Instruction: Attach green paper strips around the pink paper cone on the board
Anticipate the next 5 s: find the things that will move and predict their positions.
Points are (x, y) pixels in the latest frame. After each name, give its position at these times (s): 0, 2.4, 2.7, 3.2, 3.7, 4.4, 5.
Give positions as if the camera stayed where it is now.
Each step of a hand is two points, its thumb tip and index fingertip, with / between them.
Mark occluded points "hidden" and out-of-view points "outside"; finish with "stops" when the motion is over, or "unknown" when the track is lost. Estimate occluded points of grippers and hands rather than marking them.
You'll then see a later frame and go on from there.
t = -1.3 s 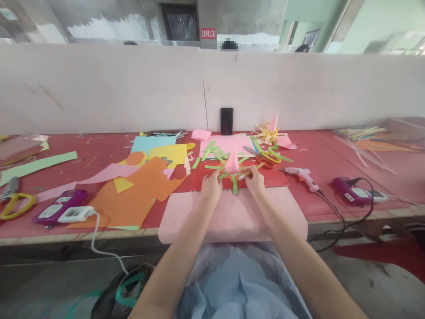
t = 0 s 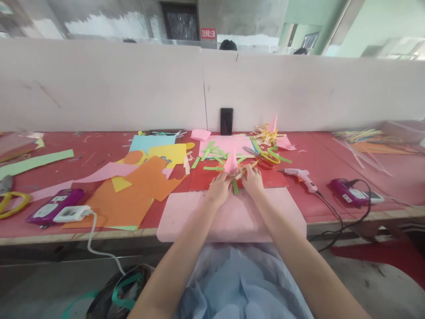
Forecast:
yellow pen with pale cap: hidden (268, 149) (281, 140) (267, 170) (256, 168) (260, 169) (262, 169)
right hand: (243, 174)/(241, 172) (262, 151)/(263, 150) (271, 147)/(272, 148) (254, 158)/(250, 166) (241, 163)/(242, 172) (245, 162)/(245, 172) (247, 162)/(246, 170)

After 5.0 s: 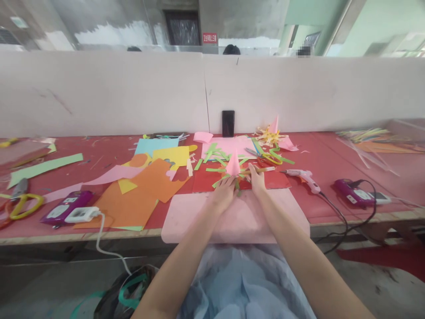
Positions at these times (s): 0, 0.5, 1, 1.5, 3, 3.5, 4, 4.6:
yellow pen with pale cap: (264, 170) (263, 170) (262, 170) (257, 170) (253, 171) stops
right hand: (249, 163)/(248, 171) (248, 164)/(247, 172) (247, 164)/(247, 172) (242, 166)/(245, 174) (240, 170)/(245, 176) stops

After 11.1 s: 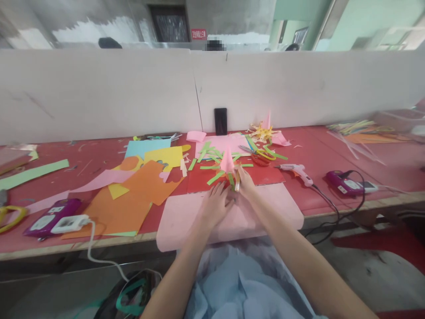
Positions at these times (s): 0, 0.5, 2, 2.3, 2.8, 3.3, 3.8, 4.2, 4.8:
yellow pen with pale cap: (238, 180) (256, 173) (250, 172) (250, 172) (250, 171) (248, 172) (255, 169) (260, 171) (237, 182)
left hand: (232, 200)/(231, 187) (233, 199)/(231, 189) (232, 200)/(232, 190) (231, 200)/(231, 190) (231, 200)/(231, 190) (232, 200)/(232, 190) (231, 199)/(231, 188) (222, 193)/(218, 184) (223, 192)/(218, 182)
right hand: (235, 173)/(233, 174) (244, 165)/(238, 171) (234, 171)/(241, 179) (235, 172)/(240, 179) (236, 172)/(243, 178) (236, 172)/(242, 179) (240, 169)/(243, 176) (245, 165)/(245, 172) (234, 173)/(231, 174)

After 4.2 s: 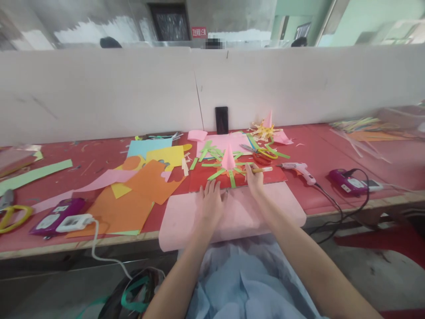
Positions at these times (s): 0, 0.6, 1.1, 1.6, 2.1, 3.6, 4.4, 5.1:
yellow pen with pale cap: (261, 169) (238, 181) (235, 181) (236, 180) (256, 176) (253, 173) stops
left hand: (223, 192)/(219, 182) (224, 191)/(219, 181) (225, 194)/(223, 183) (230, 196)/(230, 187) stops
right hand: (246, 164)/(246, 171) (235, 172)/(233, 173) (235, 174)/(230, 174) (234, 175)/(230, 172) (242, 165)/(240, 171) (236, 170)/(242, 177) (235, 175)/(241, 181) (239, 175)/(243, 180)

